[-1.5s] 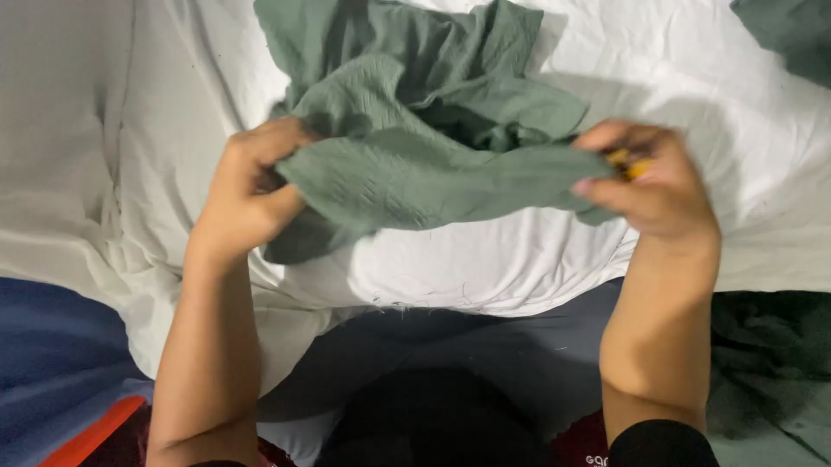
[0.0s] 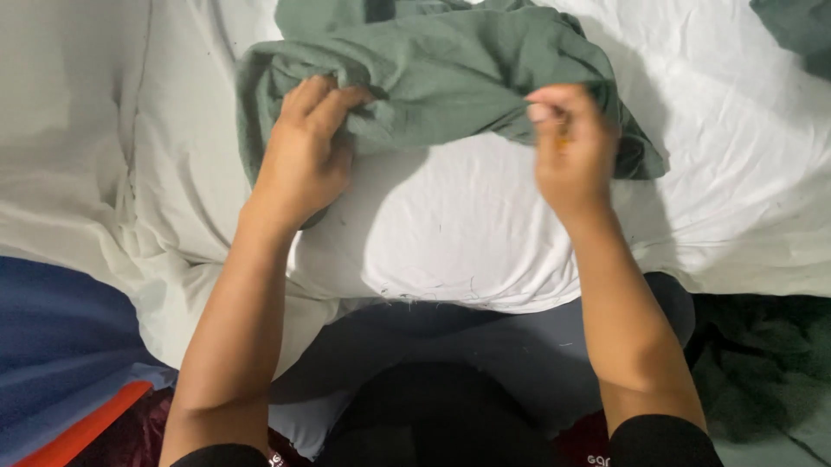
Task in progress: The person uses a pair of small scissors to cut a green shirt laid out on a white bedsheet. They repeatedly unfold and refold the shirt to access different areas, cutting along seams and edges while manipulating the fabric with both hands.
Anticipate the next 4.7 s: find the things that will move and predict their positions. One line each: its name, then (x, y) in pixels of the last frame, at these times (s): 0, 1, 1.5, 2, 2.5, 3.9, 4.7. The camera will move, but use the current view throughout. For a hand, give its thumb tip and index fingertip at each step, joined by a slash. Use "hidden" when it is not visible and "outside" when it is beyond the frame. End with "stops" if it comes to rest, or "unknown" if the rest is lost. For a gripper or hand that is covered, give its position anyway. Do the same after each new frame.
green shirt: (435, 78) (474, 111) (471, 110) (473, 92) (476, 109) (467, 105) (453, 139)
small yellow-handled scissors: (562, 137) (579, 120) (603, 116) (474, 176) hidden (639, 127) (663, 100)
left hand: (328, 145)/(367, 96) (380, 151)/(381, 118) (392, 160)/(363, 135) (421, 185)/(389, 136) (404, 149)/(403, 127) (434, 219)/(437, 177) (270, 77)/(270, 43)
right hand: (544, 105)/(532, 103) (563, 106)/(572, 106) (585, 107)/(598, 97) (425, 165)/(434, 136) (463, 201)/(464, 220) (580, 110)/(603, 95) (631, 77)/(666, 38)

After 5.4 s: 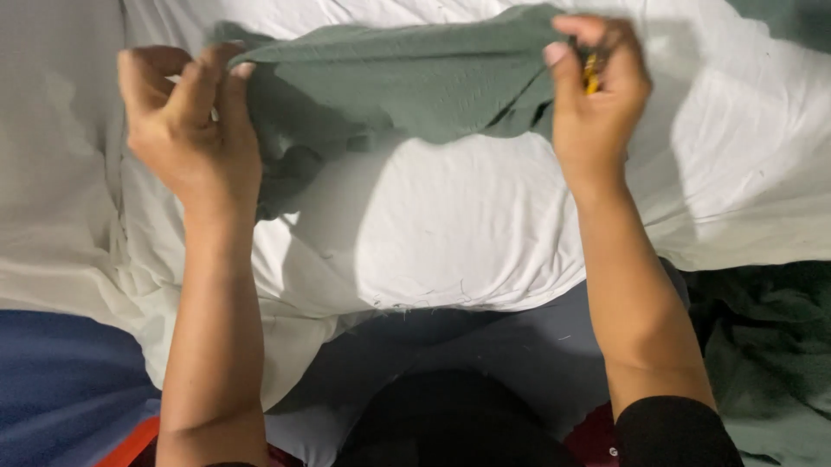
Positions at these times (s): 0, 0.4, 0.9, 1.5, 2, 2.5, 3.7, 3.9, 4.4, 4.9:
green shirt: (403, 80) (422, 101) (405, 64) (397, 102) (393, 81) (388, 96) (377, 99) stops
small yellow-handled scissors: (592, 71) (474, 157) (561, 58) (529, 115) (475, 198) (481, 170) (539, 136) (517, 186) (546, 140) (525, 152)
left hand: (239, 53)/(234, 52) (321, 145)/(284, 111) (289, 89)/(276, 75) (319, 188)/(314, 150) (430, 237)/(421, 134) (350, 151)/(368, 169) (414, 186)/(423, 159) (406, 183)/(408, 150) (373, 158)/(379, 164) (347, 152)/(364, 167)
right hand: (561, 43)/(562, 30) (432, 182)/(475, 114) (530, 47)/(540, 39) (498, 104)/(496, 119) (430, 212)/(435, 183) (435, 176)/(458, 145) (498, 123)/(503, 116) (463, 173)/(485, 153) (515, 126)/(511, 137) (492, 142)/(487, 156)

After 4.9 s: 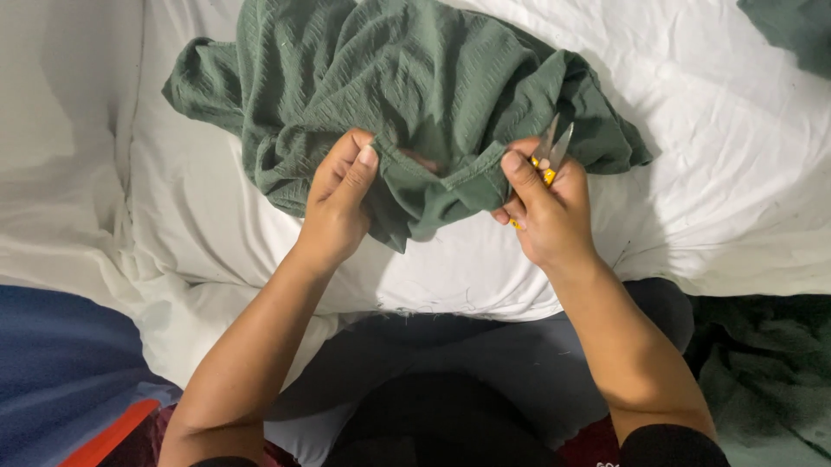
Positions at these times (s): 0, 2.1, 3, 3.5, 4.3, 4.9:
green shirt: (396, 101) outside (427, 21) (433, 44) (427, 85) (427, 99)
small yellow-handled scissors: (545, 166) hidden (608, 175) (516, 186) (627, 156) (670, 186)
left hand: (364, 153)/(380, 168) outside (193, 125)/(206, 82) (269, 146)/(278, 106) (269, 138)/(263, 141) (227, 144)/(215, 147)

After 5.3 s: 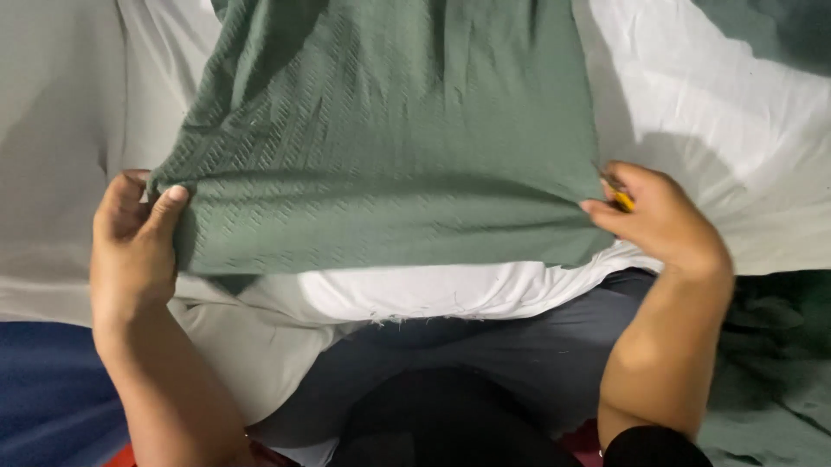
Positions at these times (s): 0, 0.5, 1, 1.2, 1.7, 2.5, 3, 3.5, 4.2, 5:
green shirt: (403, 123) (407, 140) (398, 143) (402, 144) (402, 149) (402, 149) (402, 149) (402, 149) (402, 149) (392, 127)
small yellow-handled scissors: (619, 196) (558, 184) (505, 153) (538, 142) (468, 203) (521, 160) (549, 138) (524, 155) (596, 144) (608, 57)
left hand: (183, 190)/(172, 195) (281, 203)/(277, 183) (254, 159)/(253, 145) (269, 149)/(261, 130) (312, 173)/(310, 179) (338, 264)/(355, 258) (222, 170)/(221, 152) (286, 172)/(279, 177) (286, 216)/(300, 225) (198, 34)/(188, 39)
right hand: (583, 208)/(603, 202) (532, 180)/(533, 165) (493, 151)/(502, 140) (513, 132)/(519, 138) (436, 199)/(435, 195) (461, 282)/(468, 287) (518, 139)/(545, 121) (495, 148)/(502, 138) (562, 132)/(558, 127) (585, 41)/(589, 43)

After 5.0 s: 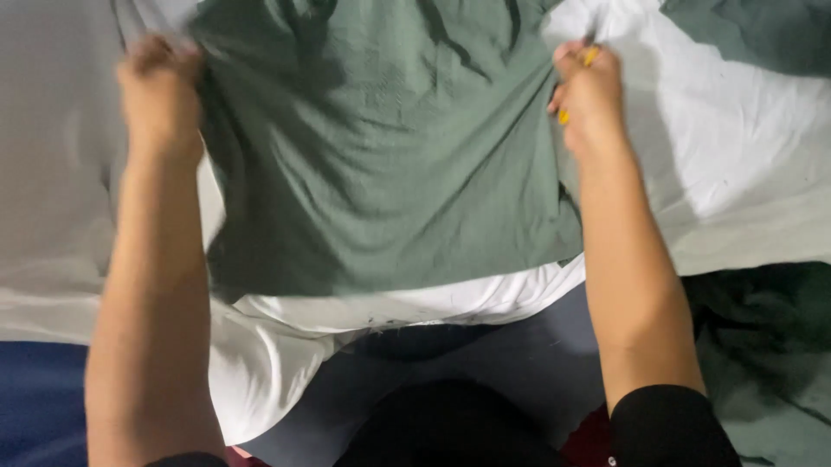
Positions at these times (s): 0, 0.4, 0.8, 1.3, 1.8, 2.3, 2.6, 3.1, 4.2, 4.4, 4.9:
green shirt: (383, 136) (369, 41) (393, 144) (388, 148) (395, 141) (387, 138) (385, 140) (386, 147) (390, 157) (388, 155) (380, 151)
small yellow-handled scissors: (584, 62) (738, 55) (552, 148) (575, 149) (609, 95) (613, 109) (580, 135) (559, 151) (549, 146) (542, 144) (463, 144)
left hand: (198, 56)/(188, 60) (8, 27)/(24, 14) (251, 208)/(222, 169) (221, 226)/(205, 202) (260, 181)/(250, 180) (350, 208)/(342, 192) (392, 228)/(390, 224) (388, 240)/(386, 233) (390, 108)/(397, 69) (393, 100)/(396, 89) (391, 90)/(396, 87)
right hand: (561, 49)/(565, 51) (775, 5)/(774, 9) (525, 160)/(556, 134) (549, 152)/(561, 136) (569, 92)/(590, 93) (577, 104)/(578, 103) (554, 135)/(554, 109) (536, 151)/(543, 140) (535, 143)/(530, 137) (529, 136)/(525, 134) (441, 134)/(449, 126)

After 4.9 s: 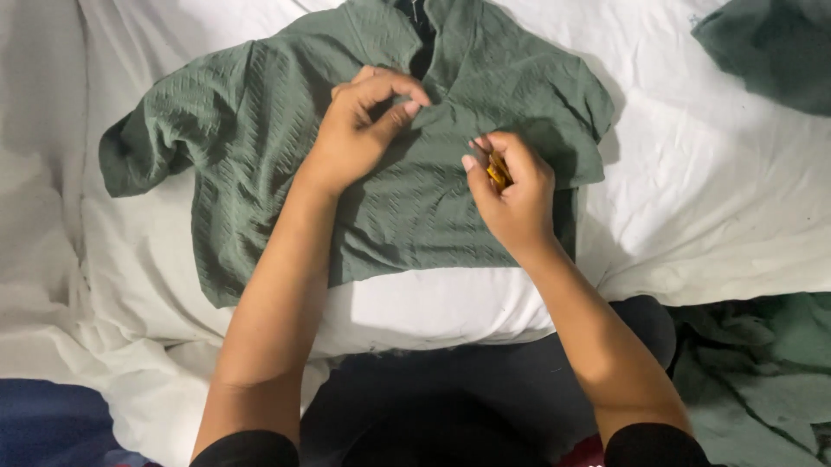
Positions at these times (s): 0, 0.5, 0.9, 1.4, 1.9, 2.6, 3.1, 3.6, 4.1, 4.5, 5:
green shirt: (396, 169) (382, 177) (384, 174) (386, 174) (389, 166) (415, 169) (404, 162) (411, 158) (406, 147) (422, 155) (368, 159)
small yellow-handled scissors: (495, 171) (459, 143) (484, 140) (453, 141) (503, 141) (588, 151) (589, 143) (574, 171) (616, 140) (711, 111) (560, 198)
left hand: (417, 103)/(424, 100) (429, 130)/(430, 97) (425, 125)/(425, 91) (422, 126)/(425, 92) (427, 121)/(424, 69) (424, 98)/(430, 82) (541, 159)/(535, 150) (518, 248)/(512, 251) (454, 239)/(451, 227) (327, 165)/(320, 183) (454, 231)/(445, 179)
right hand: (471, 158)/(479, 149) (439, 120)/(443, 122) (470, 134)/(472, 116) (451, 147)/(457, 127) (488, 133)/(495, 117) (561, 162)/(580, 156) (570, 149)/(566, 144) (550, 179)/(557, 163) (616, 155)/(612, 109) (679, 106)/(682, 102) (526, 198)/(513, 184)

